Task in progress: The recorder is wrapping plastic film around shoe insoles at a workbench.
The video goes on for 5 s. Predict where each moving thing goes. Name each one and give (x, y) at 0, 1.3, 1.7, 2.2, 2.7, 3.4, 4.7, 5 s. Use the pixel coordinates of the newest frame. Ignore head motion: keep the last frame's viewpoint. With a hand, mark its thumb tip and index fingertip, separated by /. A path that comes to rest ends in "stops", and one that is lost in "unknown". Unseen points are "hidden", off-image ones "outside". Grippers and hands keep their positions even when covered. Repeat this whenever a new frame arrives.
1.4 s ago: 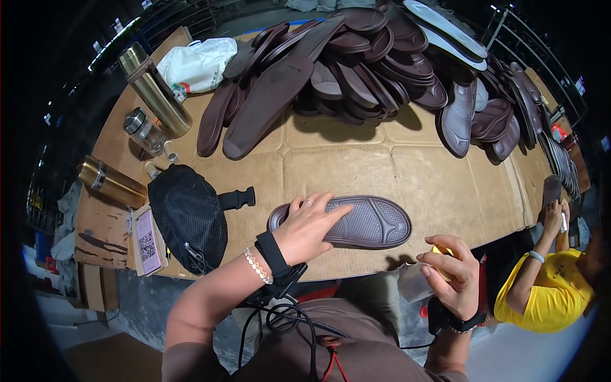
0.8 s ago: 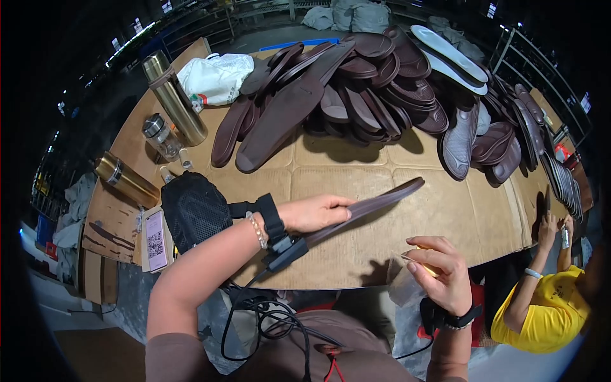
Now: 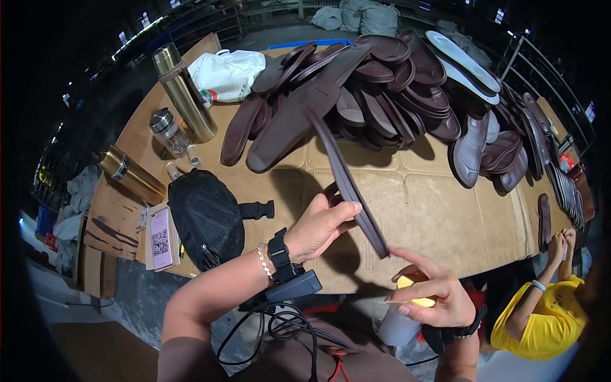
dark brown shoe sole: (347, 186) (366, 240) (371, 244) (371, 245) stops
plastic film roll with yellow tape edge: (405, 313) (425, 285) (404, 303) (392, 303) (394, 304) (395, 305) (398, 306) (406, 296)
left hand: (357, 205)/(362, 196) (348, 248)/(366, 233) (363, 256)/(372, 244) (360, 266)/(364, 254) (353, 266)/(363, 258) (353, 272)/(375, 261) stops
right hand: (397, 315)/(390, 303) (423, 265)/(420, 257) (401, 277)/(395, 268) (390, 271)/(384, 268) (390, 271)/(384, 270) (391, 272)/(385, 272) (397, 283)/(390, 271) (399, 278)/(410, 263)

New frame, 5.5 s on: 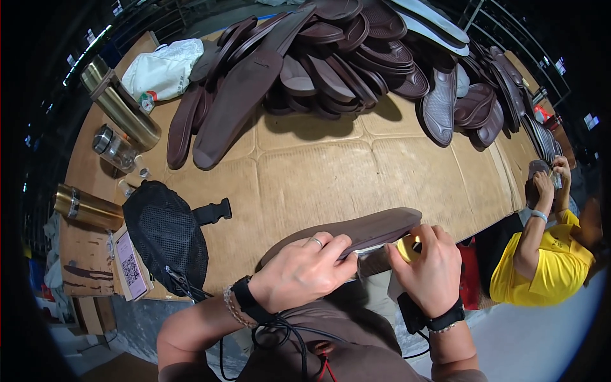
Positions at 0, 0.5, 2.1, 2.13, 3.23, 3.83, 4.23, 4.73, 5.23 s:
left hand: (335, 268)/(350, 256) (337, 270)/(349, 261) (337, 271)/(348, 261) (337, 271)/(349, 261) (332, 270)/(350, 253) (332, 265)/(352, 250) (332, 261)/(351, 248) (334, 257)/(346, 244) (338, 258)/(348, 244)
right hand: (392, 248)/(413, 234) (390, 248)/(416, 241) (391, 246)/(414, 223) (391, 246)/(414, 223) (397, 261)/(413, 216) (407, 279)/(412, 229) (408, 282)/(407, 245) (410, 271)/(416, 237) (408, 259)/(409, 235)

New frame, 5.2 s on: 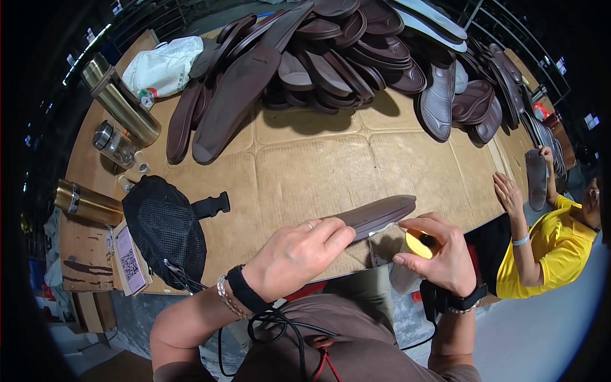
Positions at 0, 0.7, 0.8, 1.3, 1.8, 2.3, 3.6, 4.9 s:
dark brown shoe sole: (344, 224) (337, 227) (337, 227) (340, 220) (329, 225) (327, 228) (337, 232) (334, 229)
plastic film roll with yellow tape edge: (411, 264) (389, 289) (390, 291) (384, 278) (379, 276) (381, 278) (379, 289) (370, 276)
left hand: (335, 251)/(345, 236) (319, 250)/(334, 228) (319, 249)/(333, 228) (314, 246)/(331, 221) (312, 244)/(327, 228) (315, 242)/(323, 227) (316, 247)/(316, 240) (314, 240)/(305, 237)
right hand: (405, 252)/(406, 228) (388, 277)/(367, 247) (392, 275)/(370, 246) (397, 250)/(367, 232) (396, 247)/(364, 232) (404, 252)/(368, 234) (379, 284)/(363, 256) (357, 267)/(359, 239)

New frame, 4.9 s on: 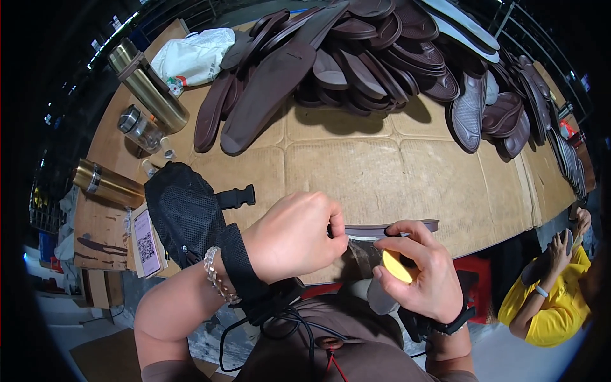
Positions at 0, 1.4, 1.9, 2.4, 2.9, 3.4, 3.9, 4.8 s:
plastic film roll with yellow tape edge: (390, 283) hidden (389, 282) (392, 285) (395, 289) (394, 296) (399, 301) (397, 312)
left hand: (338, 241)/(329, 237) (328, 253)/(350, 243) (327, 257)/(348, 241) (329, 252)/(349, 240) (327, 262)/(349, 249) (328, 266)/(348, 255) (329, 276)/(339, 253) (323, 267)/(340, 253)

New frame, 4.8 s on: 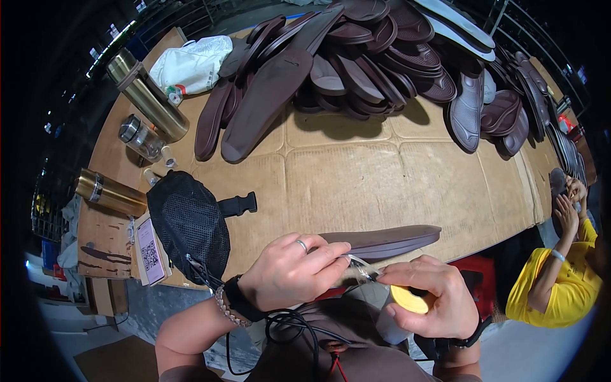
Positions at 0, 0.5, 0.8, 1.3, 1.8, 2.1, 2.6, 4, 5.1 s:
plastic film roll with yellow tape edge: (401, 314) (401, 302) (401, 299) (399, 297) (398, 294) (398, 292) (398, 292) (407, 292) (415, 279)
left hand: (327, 272)/(343, 258) (329, 271)/(344, 260) (328, 271)/(343, 261) (327, 274)/(344, 261) (331, 276)/(342, 261) (332, 275)/(345, 262) (332, 276)/(345, 262) (339, 274)/(366, 256) (323, 274)/(357, 256)
right hand: (389, 309)/(386, 279) (394, 292)/(391, 266) (392, 289)/(391, 262) (387, 287)/(389, 261) (387, 280)/(390, 257) (388, 279)/(391, 257) (388, 278)/(391, 256) (399, 289)/(394, 255) (405, 289)/(417, 245)

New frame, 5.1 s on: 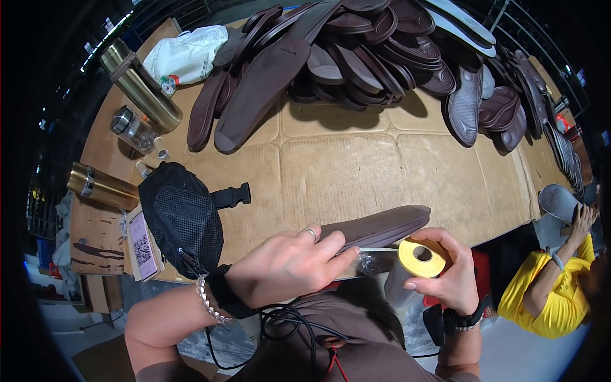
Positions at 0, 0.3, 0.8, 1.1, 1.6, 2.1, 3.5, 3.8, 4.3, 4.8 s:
left hand: (319, 267)/(354, 249) (316, 266)/(351, 249) (321, 265)/(353, 250) (322, 267)/(355, 251) (320, 264)/(354, 248) (318, 261)/(350, 247) (334, 265)/(355, 246) (338, 266)/(356, 246) (331, 258)/(365, 241) (347, 271)/(358, 241)
right hand: (402, 283)/(414, 238) (403, 277)/(412, 243) (396, 267)/(414, 240) (396, 268)/(415, 239) (399, 265)/(418, 234) (401, 260)/(419, 231) (404, 265)/(415, 242) (403, 264)/(414, 242) (405, 264)/(415, 240) (401, 258)/(415, 235)

